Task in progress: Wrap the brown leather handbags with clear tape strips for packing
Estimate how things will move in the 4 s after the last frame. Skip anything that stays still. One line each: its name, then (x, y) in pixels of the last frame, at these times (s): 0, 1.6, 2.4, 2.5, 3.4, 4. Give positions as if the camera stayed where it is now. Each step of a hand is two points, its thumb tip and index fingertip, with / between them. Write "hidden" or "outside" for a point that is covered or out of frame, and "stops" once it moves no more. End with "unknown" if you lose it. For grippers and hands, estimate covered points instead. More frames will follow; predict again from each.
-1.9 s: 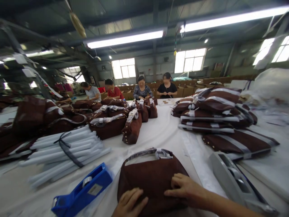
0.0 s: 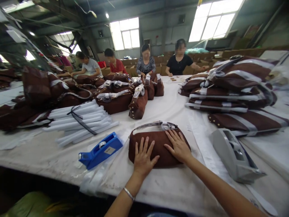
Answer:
brown leather handbag: (158, 148) (157, 145) (157, 146) (157, 144) (170, 152) (168, 149)
left hand: (155, 156)/(153, 143) (151, 154)/(144, 141) (152, 155)/(146, 142) (151, 153)/(144, 140) (166, 184)/(169, 184) (141, 158)/(144, 156)
right hand: (164, 146)/(165, 133) (183, 149)/(182, 145) (183, 146)/(180, 145) (188, 144)/(180, 143) (147, 154)/(140, 152) (160, 160)/(152, 154)

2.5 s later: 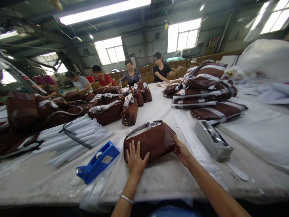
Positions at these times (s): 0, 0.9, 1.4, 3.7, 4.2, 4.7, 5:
brown leather handbag: (150, 142) (161, 146) (160, 144) (159, 142) (156, 146) (155, 142) (158, 144)
left hand: (146, 151)/(138, 141) (160, 172)/(163, 172) (138, 158)/(141, 156) unknown
right hand: (175, 136)/(170, 137) (142, 153)/(136, 152) (155, 156)/(147, 152) (139, 150)/(140, 150) (144, 157)/(137, 152) (149, 146)/(144, 143) (162, 153)/(158, 141)

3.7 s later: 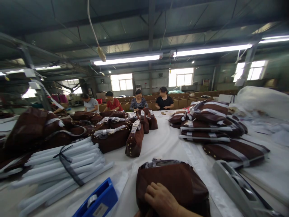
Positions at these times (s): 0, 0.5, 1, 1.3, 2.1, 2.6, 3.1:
brown leather handbag: (173, 188) (169, 194) (169, 188) (171, 191) (172, 189) (170, 190) (170, 192)
right hand: (145, 199)/(148, 199) (152, 212)/(144, 202) (163, 195)/(156, 188) (178, 208)/(171, 186) (178, 185)/(174, 166) (183, 196)/(177, 176) (203, 198)/(204, 185)

